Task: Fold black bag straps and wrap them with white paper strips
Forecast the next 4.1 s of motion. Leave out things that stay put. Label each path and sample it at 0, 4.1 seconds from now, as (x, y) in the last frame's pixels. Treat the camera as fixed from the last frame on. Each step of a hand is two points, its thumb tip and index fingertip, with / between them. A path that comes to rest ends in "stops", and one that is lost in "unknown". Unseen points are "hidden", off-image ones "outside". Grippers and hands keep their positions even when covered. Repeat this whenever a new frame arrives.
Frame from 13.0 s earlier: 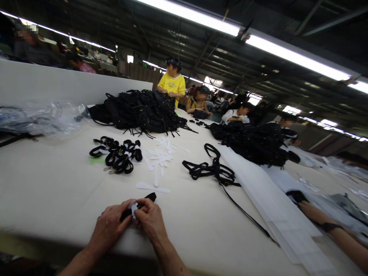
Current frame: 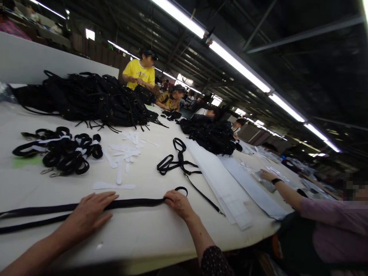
long black strap with metal clasps: (106, 205) (125, 207)
right hand: (166, 200)/(163, 198) (178, 205)/(169, 203)

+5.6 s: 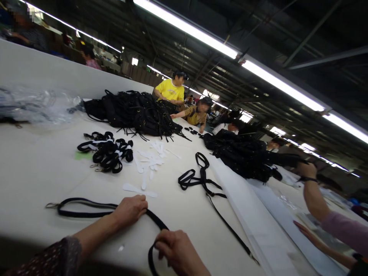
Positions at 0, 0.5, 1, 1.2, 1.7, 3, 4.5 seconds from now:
long black strap with metal clasps: (129, 210) (122, 204) (118, 207) (111, 207) (109, 209) (112, 208) (124, 218)
left hand: (146, 207)/(144, 211) (146, 201)/(146, 204) (139, 204)/(140, 202) (127, 225)/(127, 220) (99, 210)/(100, 214) (84, 213)/(96, 198) (117, 219)/(123, 216)
right hand: (158, 244)/(154, 249) (144, 216)/(143, 216) (143, 212)/(143, 214) (143, 211)/(144, 215) (139, 223)/(145, 219) (152, 219)/(150, 221) (162, 224)/(160, 216)

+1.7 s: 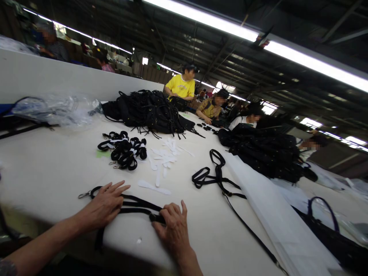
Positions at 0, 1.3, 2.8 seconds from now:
long black strap with metal clasps: (127, 205) (129, 204) (140, 215)
left hand: (118, 206)/(118, 210) (105, 208)/(115, 194) (133, 215)/(139, 213)
right hand: (154, 221)/(160, 218) (167, 218)/(165, 220) (177, 224)/(174, 216)

